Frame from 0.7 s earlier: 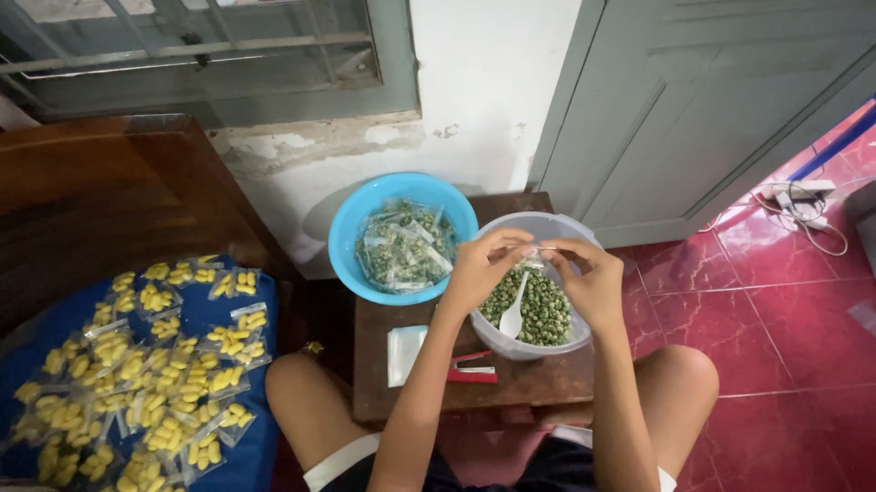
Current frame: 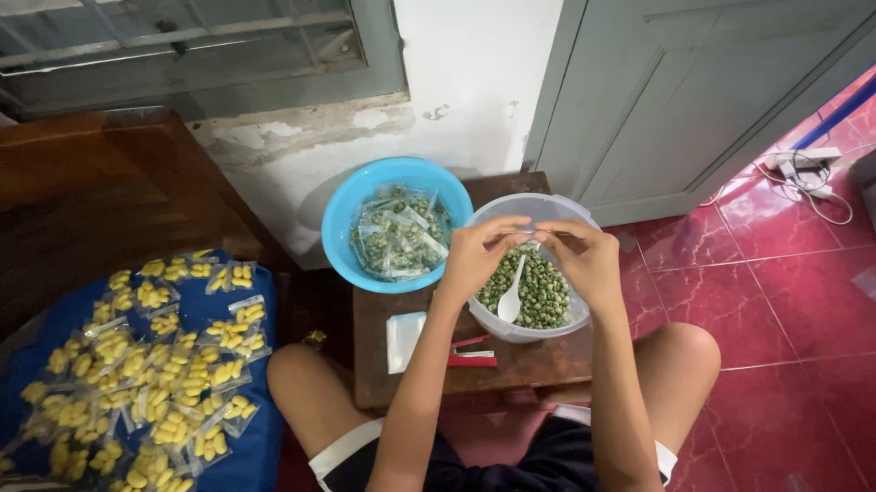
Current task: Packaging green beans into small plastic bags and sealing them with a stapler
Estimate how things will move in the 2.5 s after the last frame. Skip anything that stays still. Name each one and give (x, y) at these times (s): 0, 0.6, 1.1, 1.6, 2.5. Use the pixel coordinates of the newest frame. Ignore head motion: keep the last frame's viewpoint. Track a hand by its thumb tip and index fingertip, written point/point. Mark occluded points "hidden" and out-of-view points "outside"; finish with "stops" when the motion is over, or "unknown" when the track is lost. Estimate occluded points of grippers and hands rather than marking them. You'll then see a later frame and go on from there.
red stapler: (472, 355) (472, 355) (472, 355) (455, 363) (564, 335)
left hand: (525, 234)/(531, 219) (529, 234)/(534, 228) (525, 237)/(529, 232) stops
right hand: (536, 236)/(540, 227) (539, 238)/(543, 229) (559, 315)/(562, 313) (449, 391)/(440, 352) (582, 329)/(532, 297)

